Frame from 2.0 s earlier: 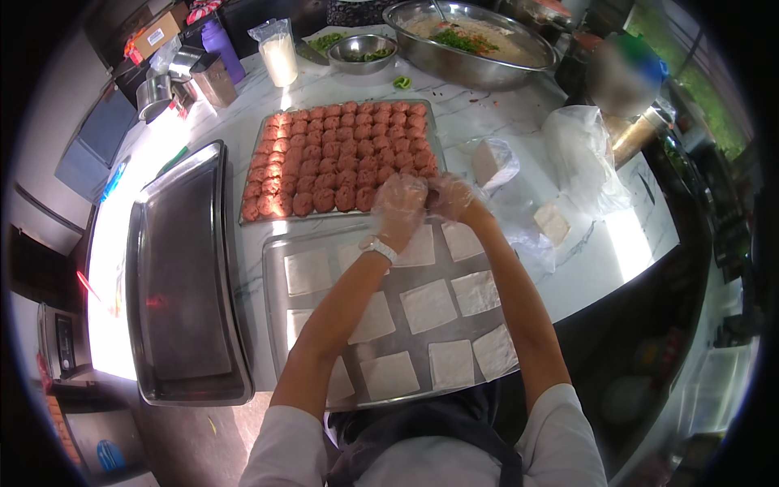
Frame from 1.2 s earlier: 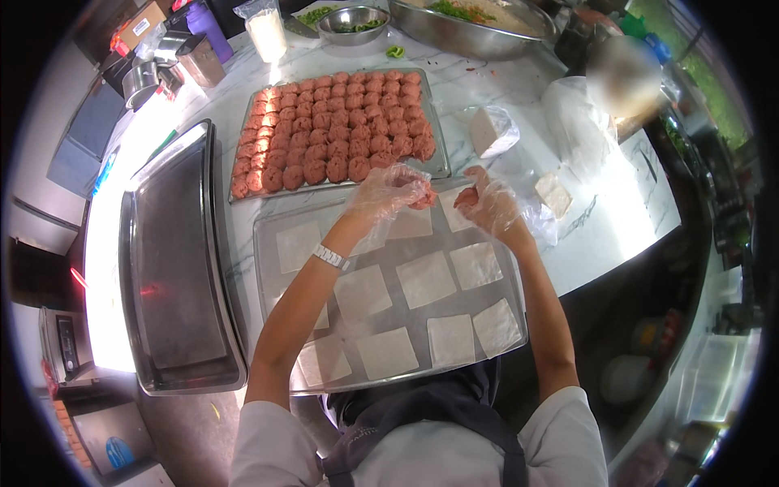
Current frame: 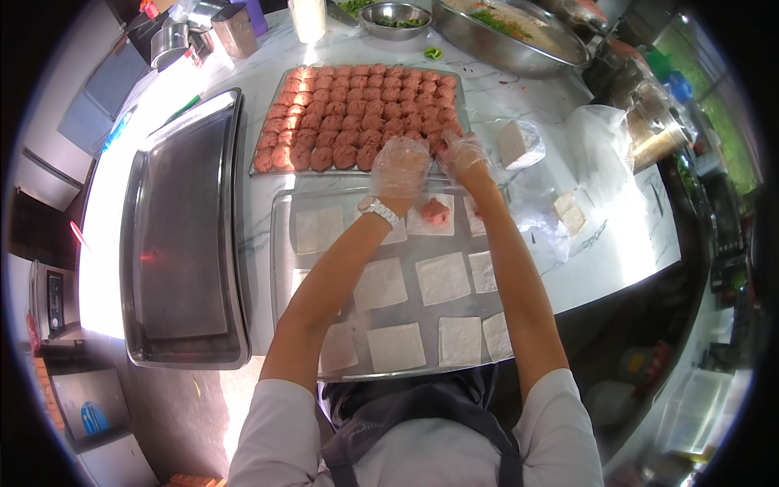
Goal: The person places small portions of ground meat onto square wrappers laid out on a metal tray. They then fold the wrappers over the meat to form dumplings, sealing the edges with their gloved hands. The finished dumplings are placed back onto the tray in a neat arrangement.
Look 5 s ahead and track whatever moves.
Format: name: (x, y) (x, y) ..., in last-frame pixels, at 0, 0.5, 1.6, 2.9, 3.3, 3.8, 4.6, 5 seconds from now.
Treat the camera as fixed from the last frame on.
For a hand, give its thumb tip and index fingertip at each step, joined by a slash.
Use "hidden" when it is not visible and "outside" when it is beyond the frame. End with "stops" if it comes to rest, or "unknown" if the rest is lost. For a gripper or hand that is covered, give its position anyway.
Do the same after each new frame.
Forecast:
ground meat portion: hidden (396, 157) (315, 228) stops
ground meat portion: (448, 158) (451, 158) (375, 224) stops
ground meat portion: hidden hidden (387, 164) (379, 274) (371, 282) stops
ground meat portion: hidden hidden (364, 163) hidden (353, 159) (373, 146) (371, 151) (383, 141)
left hand: (421, 162)/(420, 154) (395, 139)/(395, 140) (307, 196)/(297, 185) (379, 146)/(373, 139) (343, 134)/(343, 127) (381, 158)/(377, 142) (380, 146)/(372, 144) (370, 129)/(374, 131)
right hand: (442, 153)/(448, 139) (445, 158)/(447, 150) (388, 206)/(390, 177) (376, 276)/(378, 257) (374, 287)/(373, 273) (380, 298)/(375, 274) (395, 278)/(403, 247) (404, 205)/(419, 162)

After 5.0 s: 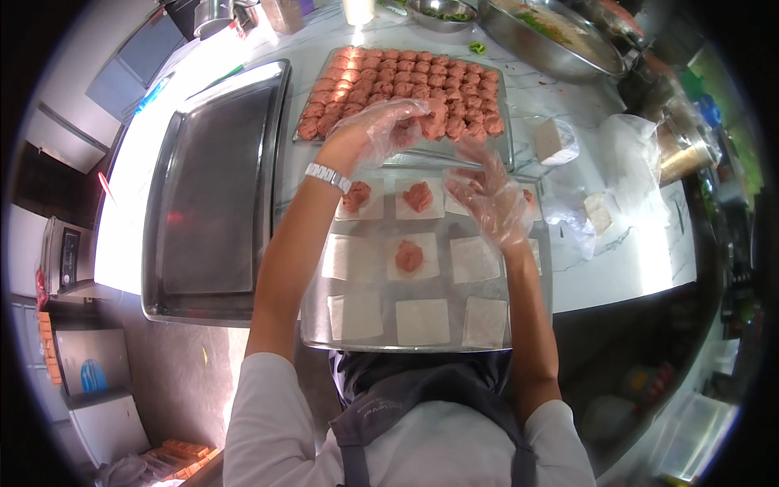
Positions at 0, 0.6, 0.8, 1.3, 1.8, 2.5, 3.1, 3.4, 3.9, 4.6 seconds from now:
ground meat portion: (432, 119) (448, 138) (455, 133) (384, 181) (346, 244) (343, 255) (350, 254) stops
ground meat portion: hidden hidden hidden hidden hidden (362, 138) (388, 125) hidden hidden hidden
ground meat portion: hidden hidden hidden hidden hidden (466, 140) (470, 131) (471, 135) (480, 134) (496, 158)
left hand: (422, 106)/(424, 109) (417, 142)/(424, 119) (418, 150)/(427, 116) (368, 195)/(369, 177) (327, 256)/(339, 244) (299, 253)/(303, 229) (399, 131)/(393, 122) (402, 134)/(395, 125) (393, 122)/(392, 119) (401, 131)/(394, 121)
right hand: (450, 179)/(466, 142) (434, 156)/(440, 126) (448, 140)/(449, 123) (390, 195)/(385, 166) (353, 255)/(346, 238) (358, 249)/(360, 212) (470, 140)/(479, 119) (467, 134)/(471, 124) (469, 138)/(472, 135) (508, 156)/(499, 149)

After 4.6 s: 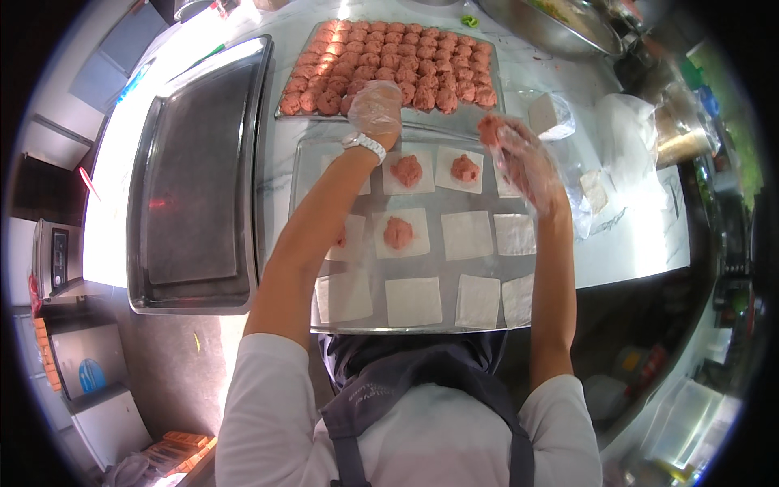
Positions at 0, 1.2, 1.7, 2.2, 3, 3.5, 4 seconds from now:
ground meat portion: hidden (477, 198) (478, 238) (472, 232) stops
ground meat portion: (491, 130) (534, 225) (519, 230) stops
ground meat portion: hidden hidden hidden (465, 109) (445, 103) (472, 124) (342, 290)
left hand: (389, 103)/(381, 92) (482, 225)/(479, 209) (472, 247)/(483, 231) (452, 178)/(453, 148) (245, 234)/(238, 223) (258, 228)/(256, 218) (256, 208)/(255, 197)
right hand: (503, 128)/(493, 121) (527, 231)/(528, 214) (515, 237)/(524, 217) (552, 218)/(561, 205) (441, 100)/(443, 87) (471, 132)/(472, 120) (342, 294)/(346, 275)

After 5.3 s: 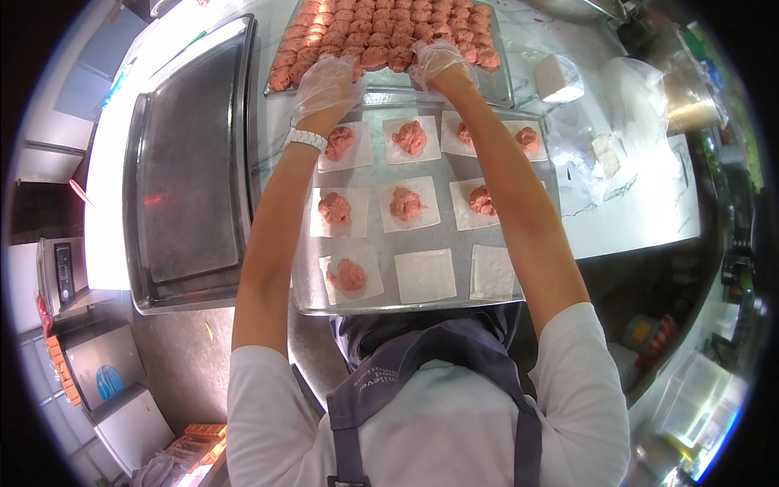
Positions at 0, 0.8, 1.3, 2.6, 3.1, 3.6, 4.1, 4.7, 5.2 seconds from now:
ground meat portion: (422, 66) (426, 269) (419, 272) stops
ground meat portion: (347, 69) (340, 64) (336, 61) (495, 275) (489, 273) stops
ground meat portion: hidden hidden (397, 60) (397, 60) (397, 60) (397, 58) (399, 64) (557, 268) (537, 269)
left hand: (359, 81)/(351, 60) (350, 52)/(339, 55) (339, 45)/(335, 45) (511, 285)/(518, 251) (326, 100)/(309, 77) (254, 198)/(241, 179) (262, 208)/(249, 187) (287, 193)/(279, 171) (324, 207)/(311, 179)
right hand: (417, 65)/(415, 53) (429, 277)/(422, 251) (443, 275)/(454, 232) (556, 242)/(559, 228) (434, 100)/(437, 78) (392, 68)/(393, 59) (400, 75)/(402, 66) (550, 281)/(554, 256) (526, 282)/(546, 256)

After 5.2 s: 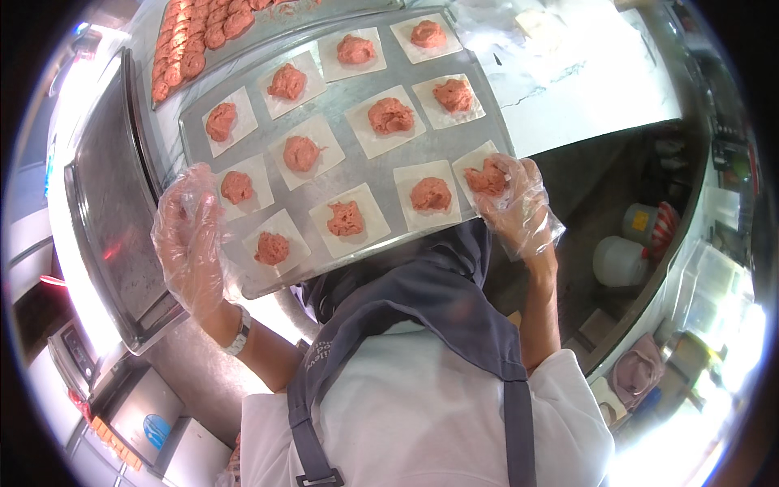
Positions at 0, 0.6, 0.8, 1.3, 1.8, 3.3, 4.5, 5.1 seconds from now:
square dumpling wrapper: (480, 175) (480, 175) (480, 175) (480, 175) (491, 183) (492, 190) (494, 190) (500, 183)
left hand: (206, 196)/(190, 174) (284, 188)/(268, 165) (357, 173)/(344, 144) (480, 148)/(500, 138) (483, 150)/(495, 137) (496, 169)/(497, 154) (498, 162)/(499, 147) (500, 180)/(507, 164)
right hand: (479, 196)/(496, 159) (475, 168)/(494, 156) (514, 176)/(530, 161) (479, 223)/(488, 203) (481, 222)/(490, 202) (494, 204)/(496, 185) (486, 214)/(494, 205) (499, 190)/(518, 174)

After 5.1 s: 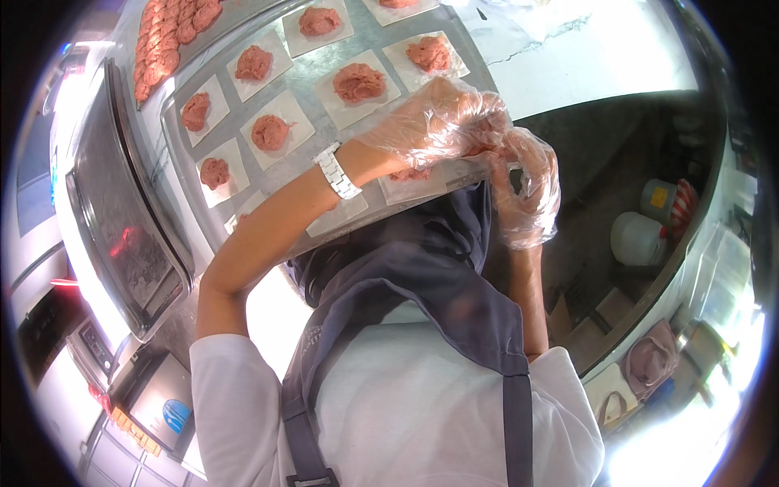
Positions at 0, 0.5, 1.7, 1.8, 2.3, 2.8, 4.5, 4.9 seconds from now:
ground meat portion: (484, 140) (477, 147) (469, 144) (469, 144) (470, 145) (484, 121) (453, 108) (437, 101)
square dumpling wrapper: (482, 146) (477, 150) (463, 145) (463, 144) (466, 146) (478, 120) (443, 114) (426, 105)
left hand: (490, 145)/(497, 126) (472, 133)/(510, 94) (392, 108)/(421, 44) (385, 122)/(407, 55) (383, 198)/(394, 138) (443, 204)/(457, 158) (400, 99)/(413, 78) (391, 87)/(408, 71)
right hand: (491, 157)/(508, 136) (490, 155)/(510, 124) (483, 158)/(491, 135) (485, 154)/(492, 138) (471, 171)/(479, 118) (482, 140)/(491, 121) (479, 146)/(491, 125) (443, 150)/(447, 129)

